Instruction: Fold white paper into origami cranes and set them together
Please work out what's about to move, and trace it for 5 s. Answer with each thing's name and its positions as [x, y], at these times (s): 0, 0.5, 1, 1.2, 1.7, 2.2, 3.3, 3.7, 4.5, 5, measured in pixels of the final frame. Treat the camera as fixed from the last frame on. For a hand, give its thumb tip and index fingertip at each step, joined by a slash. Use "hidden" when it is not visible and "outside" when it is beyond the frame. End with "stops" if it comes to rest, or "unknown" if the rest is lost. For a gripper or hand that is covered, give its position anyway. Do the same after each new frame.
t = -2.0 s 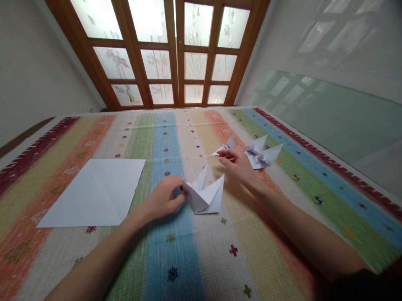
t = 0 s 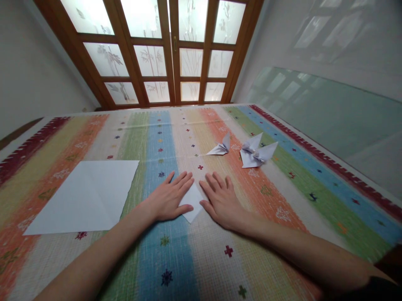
partly folded white paper crane: [192, 200] [188, 195] [190, 201] [188, 198] [191, 195] [187, 198] [191, 199] [185, 191] [181, 183] [182, 183]
left hand: [193, 209]/[193, 181] [191, 207]/[182, 173] [195, 244]/[189, 207] [198, 254]/[194, 211] [198, 260]/[196, 215] [198, 256]/[193, 216] [188, 228]/[186, 205] [174, 203]/[175, 190] [172, 189]/[170, 194] [169, 190]/[170, 193]
right hand: [200, 201]/[199, 183] [191, 235]/[181, 202] [193, 231]/[181, 192] [191, 206]/[183, 183] [194, 186]/[188, 170] [188, 210]/[175, 193] [199, 188]/[182, 177] [200, 184]/[193, 178] [190, 184]/[191, 183] [191, 185]/[192, 188]

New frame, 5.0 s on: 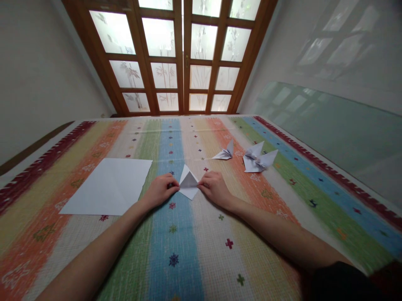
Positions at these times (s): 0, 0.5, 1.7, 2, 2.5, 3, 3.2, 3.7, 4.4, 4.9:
partly folded white paper crane: [188, 183] [189, 183] [190, 189] [189, 189] [187, 186] [191, 189] [189, 195] stops
left hand: [177, 188]/[178, 191] [176, 189]/[180, 192] [188, 232]/[198, 202] [192, 233]/[199, 203] [181, 188]/[174, 164] [181, 185]/[185, 188] [178, 195]/[182, 197] [183, 207]/[182, 195] [185, 207]/[182, 196] [184, 203]/[182, 196]
right hand: [197, 186]/[197, 188] [199, 188]/[199, 192] [207, 190]/[201, 188] [196, 189]/[195, 177] [197, 184]/[195, 183] [200, 181]/[197, 187] [200, 195]/[197, 198] [198, 201]/[197, 195] [197, 199]/[198, 195] [198, 198]/[199, 195]

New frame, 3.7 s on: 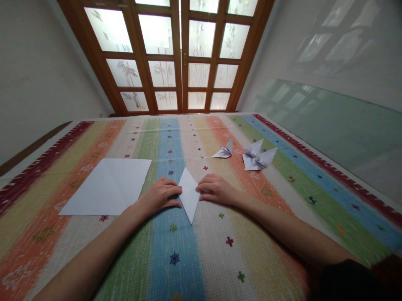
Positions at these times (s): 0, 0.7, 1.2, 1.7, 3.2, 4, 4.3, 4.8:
left hand: [183, 206]/[182, 194] [185, 206]/[182, 195] [184, 202]/[181, 195] [181, 191]/[180, 193] [187, 189]/[191, 180] [189, 205]/[197, 190] [190, 206]/[194, 180] [192, 213]/[194, 182]
right hand: [198, 199]/[197, 193] [197, 197]/[198, 194] [197, 196]/[198, 194] [197, 189]/[200, 191] [200, 195]/[196, 190] [199, 203]/[199, 199] [194, 201]/[196, 196] [192, 240]/[191, 199]

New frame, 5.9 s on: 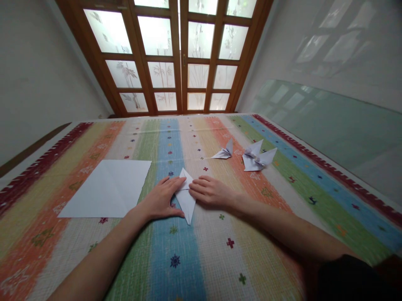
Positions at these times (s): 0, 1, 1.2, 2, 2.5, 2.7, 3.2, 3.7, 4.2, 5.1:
partly folded white paper crane: [186, 196] [186, 177] [190, 178] [191, 177] [191, 173] [188, 171] [188, 181] [190, 190] [194, 191] [194, 194]
left hand: [185, 219]/[187, 181] [180, 181]/[177, 172] [184, 186]/[183, 176] [181, 181]/[182, 180] [182, 184]/[178, 177] [179, 184]/[173, 173] [177, 183]/[176, 176] [171, 176]/[167, 169] [174, 189]/[180, 180] [182, 191]/[185, 187]
right hand: [195, 195]/[191, 195] [192, 179]/[190, 169] [190, 181]/[191, 175] [189, 183]/[192, 178] [189, 183]/[194, 171] [196, 175]/[197, 168] [202, 164]/[203, 156] [195, 184]/[190, 180] [198, 182]/[192, 181] [205, 189]/[200, 190]

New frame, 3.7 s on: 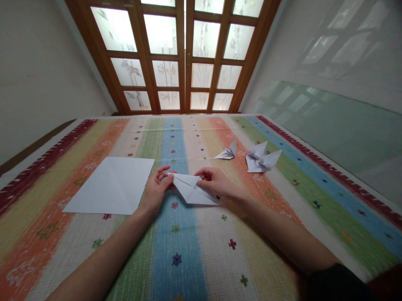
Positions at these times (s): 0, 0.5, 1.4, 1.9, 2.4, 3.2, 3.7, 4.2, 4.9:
left hand: [174, 175]/[170, 168] [177, 188]/[183, 179] [185, 190]/[187, 186] [190, 191]/[183, 187] [196, 208]/[199, 191] [189, 197]/[185, 201] [182, 195]/[178, 199] [183, 192]/[178, 197] [211, 230]/[203, 195]
right hand: [197, 184]/[193, 179] [201, 182]/[194, 180] [207, 189]/[202, 190] [196, 195]/[194, 195] [210, 199]/[196, 194] [201, 191]/[203, 192] [202, 193]/[204, 194] [202, 188]/[204, 191] [201, 188]/[205, 190]

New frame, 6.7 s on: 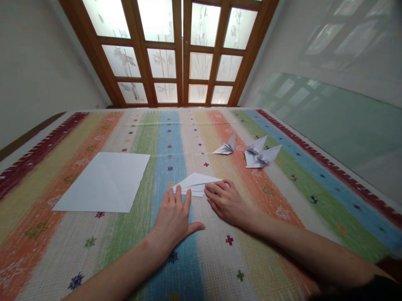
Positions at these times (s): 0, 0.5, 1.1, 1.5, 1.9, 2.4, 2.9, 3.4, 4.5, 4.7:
left hand: [204, 226]/[190, 191] [193, 201]/[187, 196] [188, 195]/[189, 192] [188, 197]/[187, 189] [188, 200]/[185, 190] [186, 200]/[181, 192] [184, 201]/[179, 195] [179, 201]/[182, 192] [196, 206]/[191, 190] [195, 208]/[191, 190]
right hand: [208, 199]/[202, 194] [199, 187]/[199, 170] [197, 179]/[191, 174] [197, 179]/[197, 183] [198, 183]/[198, 188] [198, 187]/[199, 191] [198, 189]/[201, 192] [203, 188]/[199, 189] [196, 203]/[188, 183] [192, 222]/[187, 186]

